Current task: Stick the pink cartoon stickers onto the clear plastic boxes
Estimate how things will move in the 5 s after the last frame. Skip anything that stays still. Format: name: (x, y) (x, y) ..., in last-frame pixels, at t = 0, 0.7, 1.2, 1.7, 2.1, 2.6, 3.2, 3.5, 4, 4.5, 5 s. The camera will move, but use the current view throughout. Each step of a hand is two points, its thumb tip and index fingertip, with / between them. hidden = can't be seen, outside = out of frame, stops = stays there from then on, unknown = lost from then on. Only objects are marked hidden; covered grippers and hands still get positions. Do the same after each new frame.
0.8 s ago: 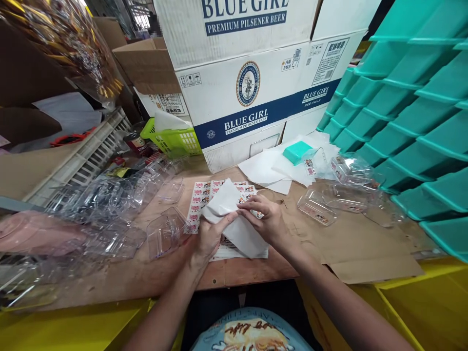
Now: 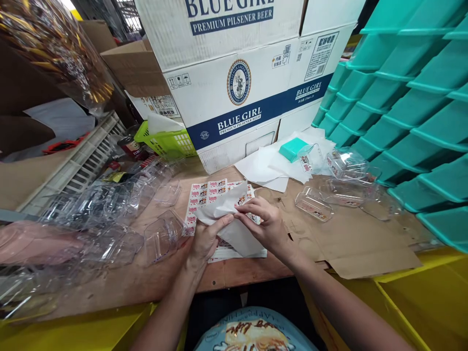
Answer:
white sticker backing sheet: (231, 216) (235, 227) (229, 202) (234, 201) stops
clear plastic box: (163, 237) (163, 237) (163, 237) (163, 237) (160, 235) (200, 252) (211, 231) (221, 229) (224, 227) (229, 227) (232, 224)
pink cartoon sticker: hidden (250, 215) (247, 199) (273, 186) (234, 203) (227, 189) (255, 179) (232, 228) (247, 239) (245, 227) (247, 227)
left hand: (232, 216)/(227, 201) (232, 214)/(226, 202) (230, 202)/(252, 204) (216, 235)/(208, 208) (175, 246)/(174, 245) (182, 226)/(183, 233) (214, 230)/(216, 219) (228, 232)/(226, 217) (230, 234)/(227, 217) (236, 235)/(233, 219) (240, 232)/(236, 216)
right hand: (239, 213)/(234, 209) (250, 202)/(249, 208) (248, 214)/(247, 207) (275, 187)/(276, 187) (242, 218)/(242, 196) (214, 265)/(239, 192) (251, 247)/(262, 190) (276, 278)/(246, 223) (268, 247)/(260, 239) (267, 234)/(263, 227) (263, 228)/(264, 223)

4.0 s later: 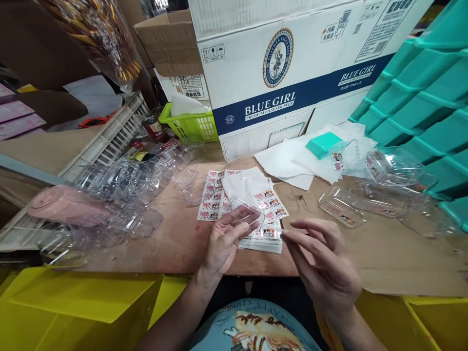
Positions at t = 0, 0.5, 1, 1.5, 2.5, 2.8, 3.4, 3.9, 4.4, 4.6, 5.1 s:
white sticker backing sheet: (254, 193) (254, 193) (254, 193) (254, 193) (254, 193) (254, 193) (254, 193) (250, 190) (260, 192) (253, 200) (246, 205)
clear plastic box: (245, 216) (250, 218) (252, 216) (259, 219) (256, 220) (255, 221) (266, 222) (367, 164) (324, 173) stops
pink cartoon sticker: (269, 233) (269, 220) (269, 221) (263, 220) (260, 219) (258, 219) (269, 225) hidden hidden hidden hidden
left hand: (250, 225)/(247, 207) (256, 227)/(253, 210) (259, 225)/(256, 208) (269, 228)/(266, 219) (267, 229)/(262, 218) (254, 223)/(257, 222) (261, 226)/(263, 228) (255, 212)/(255, 202) (254, 212)/(241, 187) (253, 206)/(249, 195) (257, 212)/(249, 195)
right hand: (291, 245)/(285, 235) (292, 231)/(292, 224) (288, 224)/(290, 220) (279, 221)/(281, 218) (273, 221)/(275, 220) (271, 221)/(272, 220) (267, 228)/(279, 203) (360, 171)/(377, 153) (279, 191)/(276, 198) (276, 197)/(274, 200) (265, 208)/(263, 211)

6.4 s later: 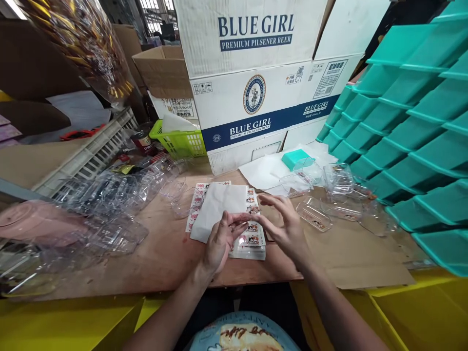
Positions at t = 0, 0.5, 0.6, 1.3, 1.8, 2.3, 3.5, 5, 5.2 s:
white sticker backing sheet: (216, 210) (188, 260) (180, 273) (189, 299) (182, 300) (216, 208) (198, 209) stops
clear plastic box: (182, 204) (177, 201) (189, 210) (238, 204) (256, 211) (304, 209) (229, 217) (229, 226) (232, 221)
pink cartoon sticker: (252, 207) (278, 173) (247, 179) (265, 166) (289, 174) (347, 177) (240, 216) (231, 223) (233, 219)
left hand: (226, 211)/(250, 214) (195, 206)/(193, 197) (199, 206)/(197, 203) (210, 219)/(213, 205) (185, 262)/(182, 274) (237, 182)/(232, 177) (232, 223)/(230, 211) (225, 220)/(227, 219) (228, 221)/(228, 219)
right hand: (256, 218)/(256, 206) (269, 209)/(282, 182) (243, 228)/(257, 192) (237, 220)/(268, 179) (251, 223)/(292, 182) (294, 228)/(342, 190) (268, 242)/(251, 219) (244, 244)/(250, 213) (243, 245)/(243, 215)

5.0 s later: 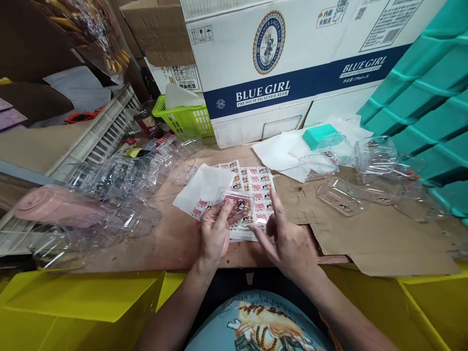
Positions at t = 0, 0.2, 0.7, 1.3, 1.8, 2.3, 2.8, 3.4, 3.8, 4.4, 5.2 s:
white sticker backing sheet: (203, 191) (203, 191) (202, 190) (233, 202) (247, 214) (266, 236) (256, 212) (253, 242) (252, 243) (255, 243) (258, 242)
clear plastic box: (238, 208) (243, 203) (375, 156) hidden hidden hidden hidden hidden hidden hidden hidden
left hand: (233, 202)/(236, 201) (237, 203)/(236, 201) (219, 207)/(213, 197) (230, 225)/(235, 221) (232, 226)/(233, 221) (256, 287)/(285, 307) (242, 209)/(239, 208) (243, 214)/(243, 211) (247, 204)/(246, 202) (250, 205)/(249, 203) (250, 207)/(251, 203)
right hand: (255, 227)/(262, 194) (254, 228)/(254, 197) (369, 163)/(397, 139) (280, 192)/(283, 155) (270, 208)/(264, 204) (280, 248)/(242, 183) (267, 198)/(273, 173) (250, 203)/(247, 205) (252, 204)/(248, 204) (254, 201)/(253, 207) (255, 197)/(256, 205)

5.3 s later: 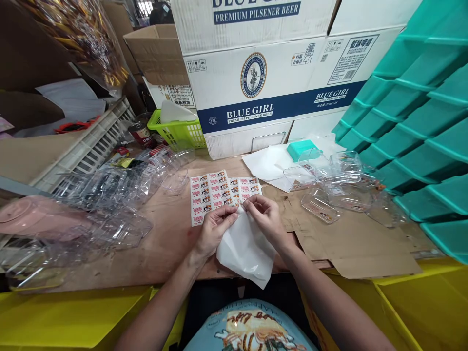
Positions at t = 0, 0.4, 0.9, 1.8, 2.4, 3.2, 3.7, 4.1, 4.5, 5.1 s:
white sticker backing sheet: (246, 247) (244, 237) (241, 246) stops
clear plastic box: (175, 184) (175, 184) (175, 184) (228, 206) (232, 213) (231, 214) (231, 213) (229, 214) (230, 214) (232, 210)
pink cartoon sticker: hidden (256, 196) (246, 203) (247, 164) (250, 205) (235, 220) (234, 219) (233, 219) (236, 219) (239, 211)
left hand: (238, 217)/(239, 212) (239, 208)/(247, 215) (239, 202)/(238, 200) (203, 202)/(218, 208) (233, 221)/(232, 211) (240, 228)/(240, 217) (239, 228)/(239, 215) (239, 227)/(239, 216) (230, 215)/(237, 213) (228, 213)/(231, 212)
right hand: (246, 202)/(247, 210) (268, 188)/(267, 190) (262, 206)/(260, 202) (229, 234)/(252, 173) (276, 222)/(257, 208) (260, 236)/(247, 224) (254, 234)/(244, 224) (250, 234)/(241, 225) (248, 232)/(239, 224) (250, 241)/(238, 215)

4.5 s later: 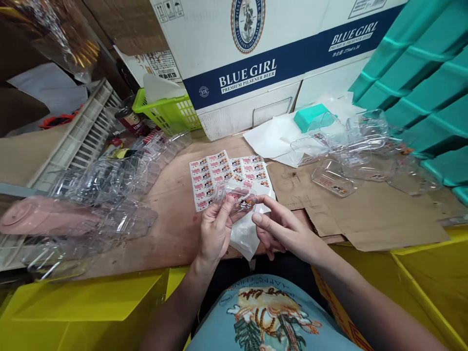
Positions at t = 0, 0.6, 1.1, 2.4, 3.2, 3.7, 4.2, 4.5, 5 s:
white sticker backing sheet: (249, 228) (249, 228) (243, 220) (245, 229) (227, 222) (203, 217) stops
clear plastic box: (234, 197) (236, 192) (347, 134) (313, 148) stops
clear plastic box: hidden hidden (129, 224) (129, 224) (129, 224) (129, 224) (113, 243) (138, 230) (198, 208)
pink cartoon sticker: (240, 203) (243, 194) (345, 137) hidden hidden hidden hidden hidden hidden
pink cartoon sticker: hidden hidden hidden (239, 187) (271, 162) (248, 180) (185, 182) (144, 184) (199, 145)
left hand: (233, 199)/(241, 196) (231, 197)/(235, 196) (231, 195)/(226, 180) (237, 195)/(240, 196) (232, 187)/(232, 184) (241, 182)/(239, 181) (146, 231)/(98, 222) (147, 232)/(125, 220) (165, 212)/(155, 193)
right hand: (254, 216)/(245, 207) (257, 223)/(243, 197) (342, 147)/(362, 117) (248, 178)/(246, 185) (280, 152)/(276, 159) (278, 177)/(273, 173) unknown

